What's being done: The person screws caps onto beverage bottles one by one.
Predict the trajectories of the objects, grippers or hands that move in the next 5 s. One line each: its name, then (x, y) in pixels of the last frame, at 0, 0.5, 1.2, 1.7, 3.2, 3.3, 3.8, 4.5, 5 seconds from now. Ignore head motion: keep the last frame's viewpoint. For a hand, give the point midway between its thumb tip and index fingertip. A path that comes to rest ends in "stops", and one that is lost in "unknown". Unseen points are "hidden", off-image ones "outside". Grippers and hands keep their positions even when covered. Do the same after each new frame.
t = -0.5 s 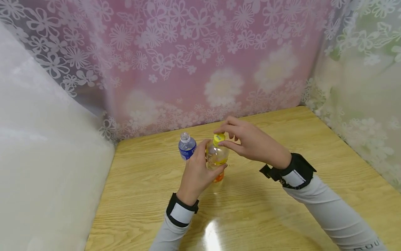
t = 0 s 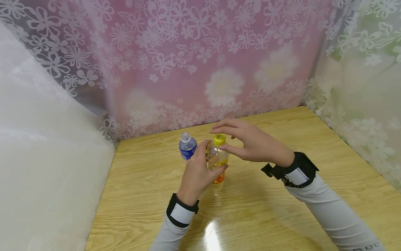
yellow-label iced tea bottle: (218, 160) (219, 161) (221, 163) (224, 163) (223, 166) (222, 164) (222, 167) (220, 163) (223, 167)
left hand: (222, 153) (223, 154) (225, 154) (227, 155) (228, 156) (227, 156) (227, 157) (225, 155) (230, 156)
right hand: (218, 140) (219, 141) (222, 143) (223, 146) (224, 143) (223, 141) (225, 144) stops

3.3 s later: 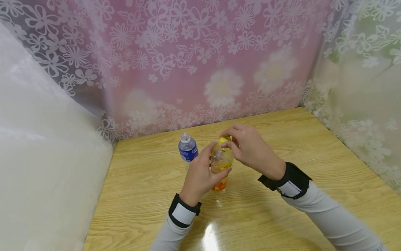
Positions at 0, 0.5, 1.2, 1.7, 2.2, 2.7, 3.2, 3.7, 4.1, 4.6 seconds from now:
yellow-label iced tea bottle: (222, 165) (222, 167) (220, 163) (223, 168) (222, 167) (219, 169) (136, 137) (132, 128) stops
yellow bottle cap: (225, 142) (223, 145) (224, 144) (225, 145) (225, 145) (219, 146) (123, 119) (121, 112) (120, 111) (120, 109)
left hand: (227, 156) (227, 157) (225, 156) (230, 157) (229, 156) (224, 158) (137, 128) (132, 121) (128, 124) (163, 132)
right hand: (224, 142) (225, 145) (225, 144) (227, 145) (226, 146) (223, 145) (224, 140) (228, 141) (226, 141) (222, 152)

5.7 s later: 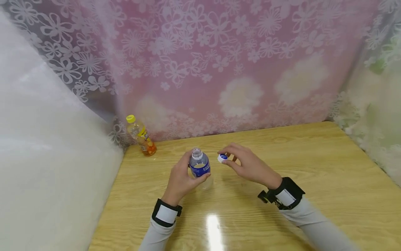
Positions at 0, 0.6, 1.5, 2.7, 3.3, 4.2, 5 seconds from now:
blue-label clear water bottle: (200, 169) (205, 172) (207, 174) (211, 176) (213, 176) stops
blue and white bottle cap: (222, 158) (204, 155) (207, 156) (211, 157) (212, 158) stops
left hand: (206, 162) (213, 166) (216, 168) (221, 170) (222, 171) stops
right hand: (222, 158) (206, 156) (208, 158) (210, 158) (211, 159) (212, 157) (213, 161)

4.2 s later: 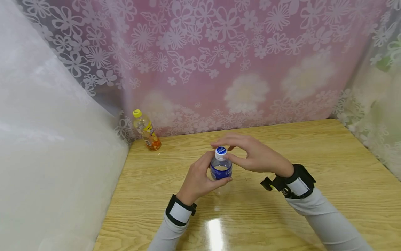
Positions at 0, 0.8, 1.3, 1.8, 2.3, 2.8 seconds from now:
blue-label clear water bottle: (221, 171) (222, 172) (220, 170) (220, 170) (221, 169) (178, 132)
blue and white bottle cap: (221, 152) (222, 153) (222, 151) (223, 150) (223, 151) (170, 113)
left hand: (229, 166) (231, 166) (229, 165) (230, 164) (229, 162) (179, 123)
right hand: (220, 151) (221, 156) (219, 153) (220, 153) (221, 149) (257, 147)

